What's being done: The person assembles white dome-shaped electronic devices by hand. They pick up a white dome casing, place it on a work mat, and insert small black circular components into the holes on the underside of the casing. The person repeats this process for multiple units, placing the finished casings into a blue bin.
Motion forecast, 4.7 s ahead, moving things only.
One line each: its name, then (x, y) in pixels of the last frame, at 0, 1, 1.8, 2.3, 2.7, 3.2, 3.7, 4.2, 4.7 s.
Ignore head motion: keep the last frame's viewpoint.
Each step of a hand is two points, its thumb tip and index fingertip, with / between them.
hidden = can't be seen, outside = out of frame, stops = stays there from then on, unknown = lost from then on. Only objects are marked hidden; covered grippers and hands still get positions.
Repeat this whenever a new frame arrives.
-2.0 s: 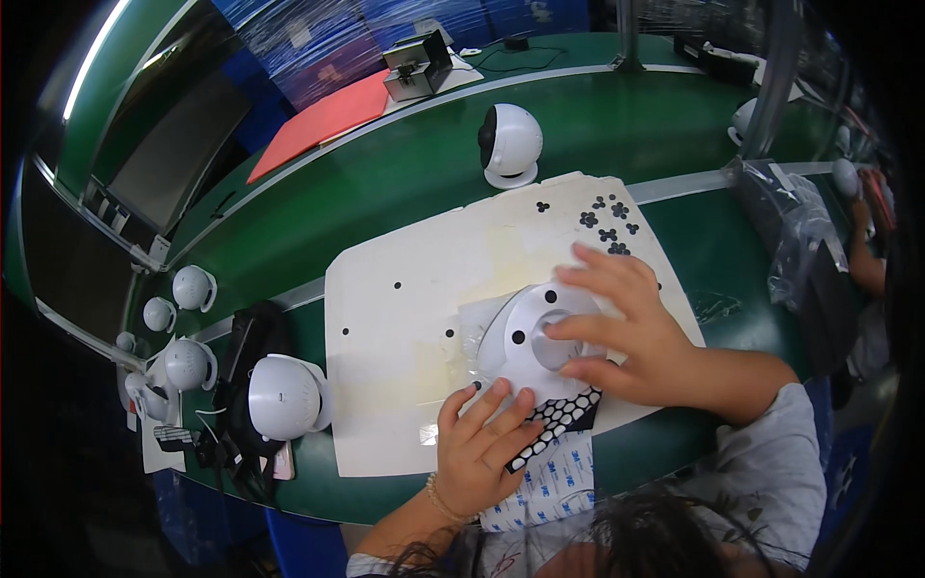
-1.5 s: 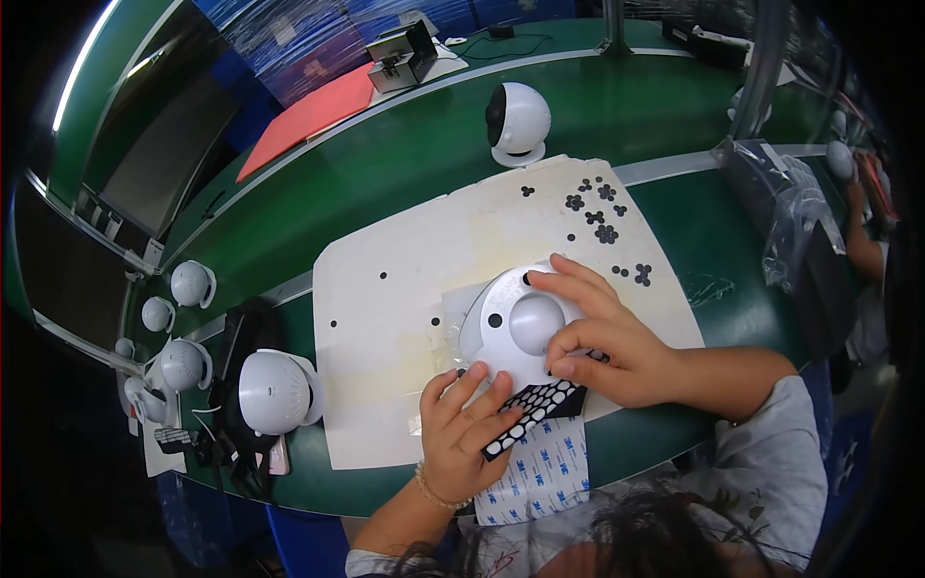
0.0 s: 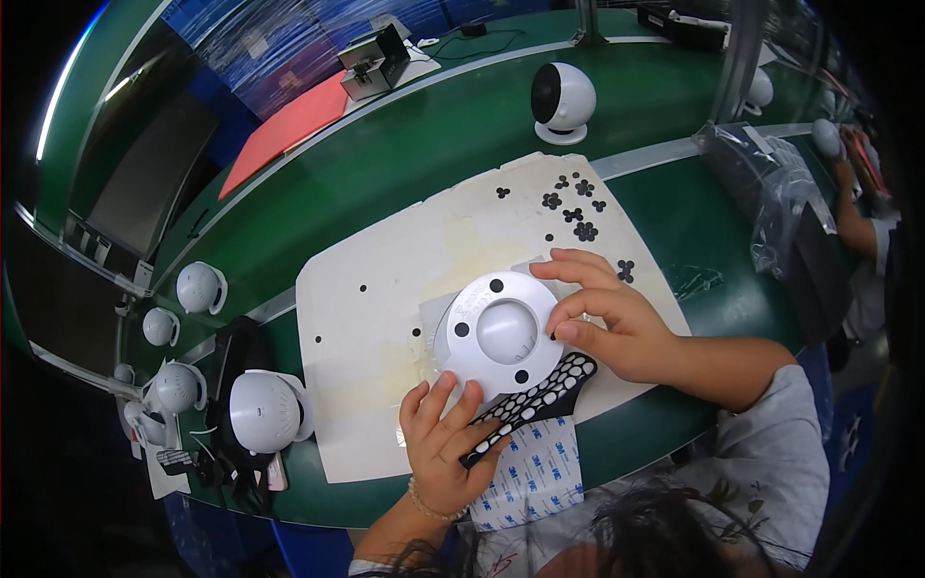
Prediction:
white dome camera: (499, 334) (509, 100) (663, 86) stops
white dome camera: (564, 101) (564, 101) (593, 171) (493, 336) (493, 336) (493, 336) (493, 336) (494, 342) (497, 345)
black adhesive pad sheet: (532, 405) (544, 419) (543, 426) (497, 416) (493, 416) (493, 422) (482, 427) (528, 416) (529, 419)
left hand: (502, 435)/(493, 424) (500, 457)/(508, 435) (504, 465)/(515, 427) (475, 432)/(463, 427) (470, 424)/(460, 423) (484, 432)/(477, 428) (485, 437)/(480, 422) (488, 451)/(491, 428) (488, 456)/(491, 431)
right hand: (560, 339)/(550, 330) (511, 168)/(507, 159) (600, 150)/(594, 135) (551, 347)/(530, 282) (566, 388)/(553, 375) (557, 447)/(526, 455) (546, 448)/(519, 449) (525, 290)/(497, 204) (530, 299)/(494, 220)

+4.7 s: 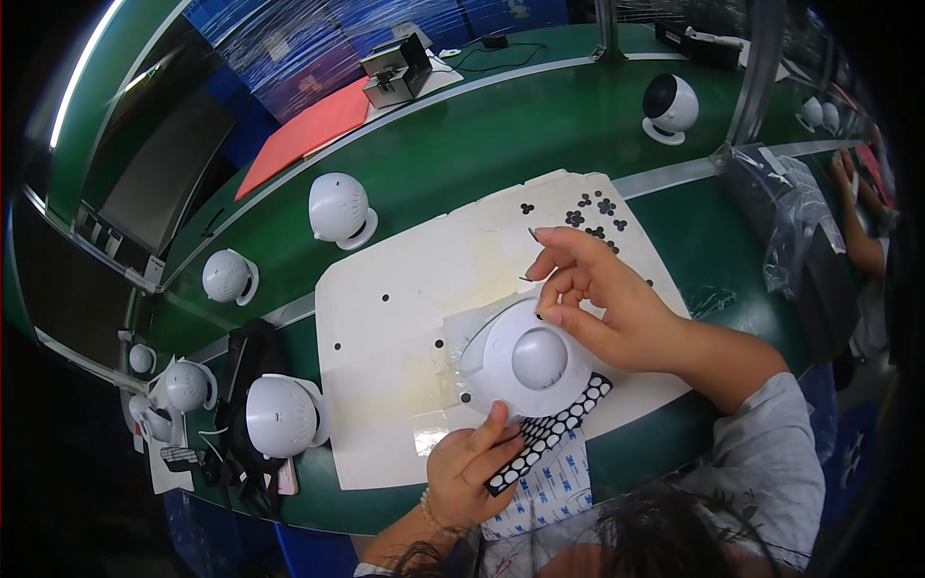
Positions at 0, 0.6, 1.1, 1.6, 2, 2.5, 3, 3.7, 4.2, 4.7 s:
white dome camera: (526, 358) (512, 368) (513, 363) (503, 368) (499, 367) (485, 371) (465, 389) (457, 395) (456, 398) (625, 119)
black adhesive pad sheet: (551, 431) (545, 438) (538, 438) (528, 443) (530, 433) (516, 438) (504, 447) (494, 454) (503, 452) (509, 448)
left hand: (509, 466)/(515, 442) (513, 461)/(519, 439) (508, 458)/(513, 437) (498, 459)/(502, 442) (495, 457)/(497, 443) (484, 462)/(485, 447) (475, 470)/(473, 452) (463, 475)/(463, 457) (462, 474)/(463, 459) (472, 478)/(471, 458)
right hand: (561, 316)/(531, 239) (523, 345)/(482, 290) (556, 381)/(536, 363) (545, 410)/(544, 401) (554, 432)/(542, 402) (556, 435)/(551, 431) (549, 394)/(545, 383) (543, 412)/(537, 396) (533, 365)/(520, 357) (624, 167)/(624, 164)

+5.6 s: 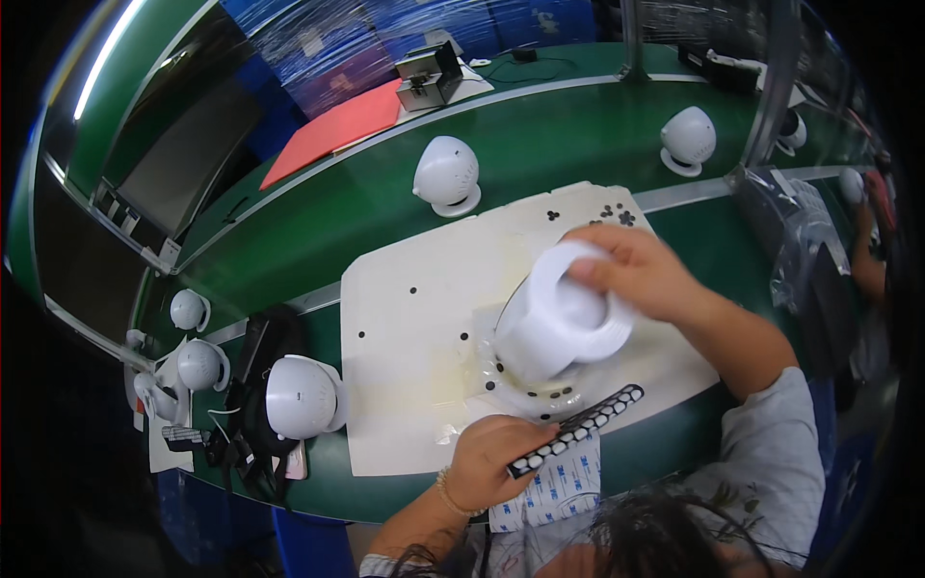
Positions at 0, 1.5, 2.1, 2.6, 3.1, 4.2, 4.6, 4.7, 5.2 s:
white dome camera: (561, 314) (539, 358) stops
white dome camera: (447, 175) (447, 175) (447, 175) (447, 175) (590, 134) (732, 211) stops
black adhesive pad sheet: (577, 431) (516, 426) (515, 438) (514, 427) (537, 428) (523, 425) (515, 440) (520, 434) (519, 428)
left hand: (536, 456)/(552, 428) (499, 435)/(492, 433) (505, 445)/(495, 442) (497, 443)/(488, 434) (510, 448)/(509, 430) (500, 436)/(492, 439) (513, 442)/(503, 436) stops
right hand: (575, 267)/(559, 251) (578, 417)/(573, 394) (583, 408)/(579, 396) (615, 372)/(602, 346) (561, 136)/(618, 97) (605, 401)/(587, 396) (575, 442)/(558, 438) (587, 446)/(564, 445) (577, 446)/(551, 425)

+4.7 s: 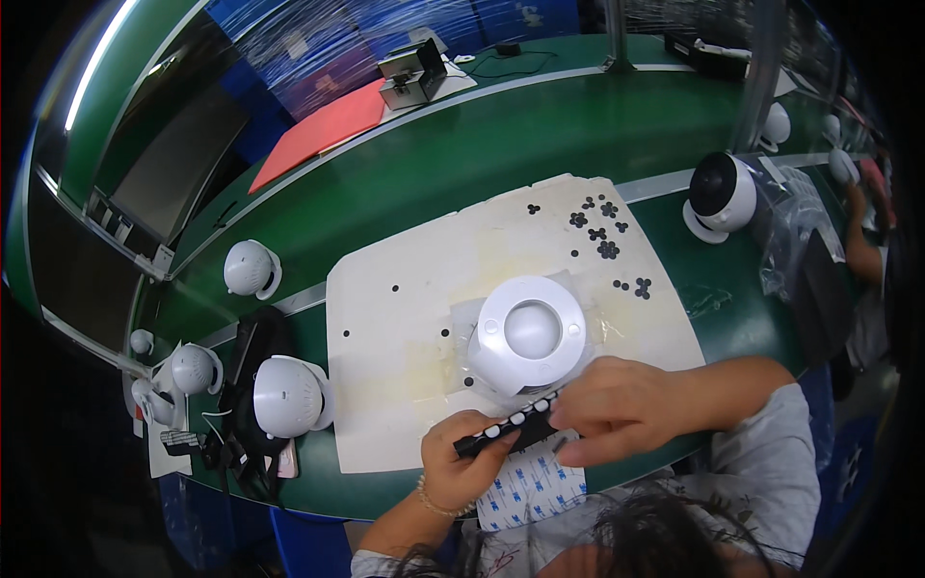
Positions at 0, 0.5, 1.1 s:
black adhesive pad sheet: (510, 425) (509, 419) (554, 414)
left hand: (510, 435)/(500, 426) (510, 428)/(495, 423) (519, 442)/(525, 421)
right hand: (578, 436)/(553, 434) (568, 435)/(540, 414) (558, 285)/(521, 210)

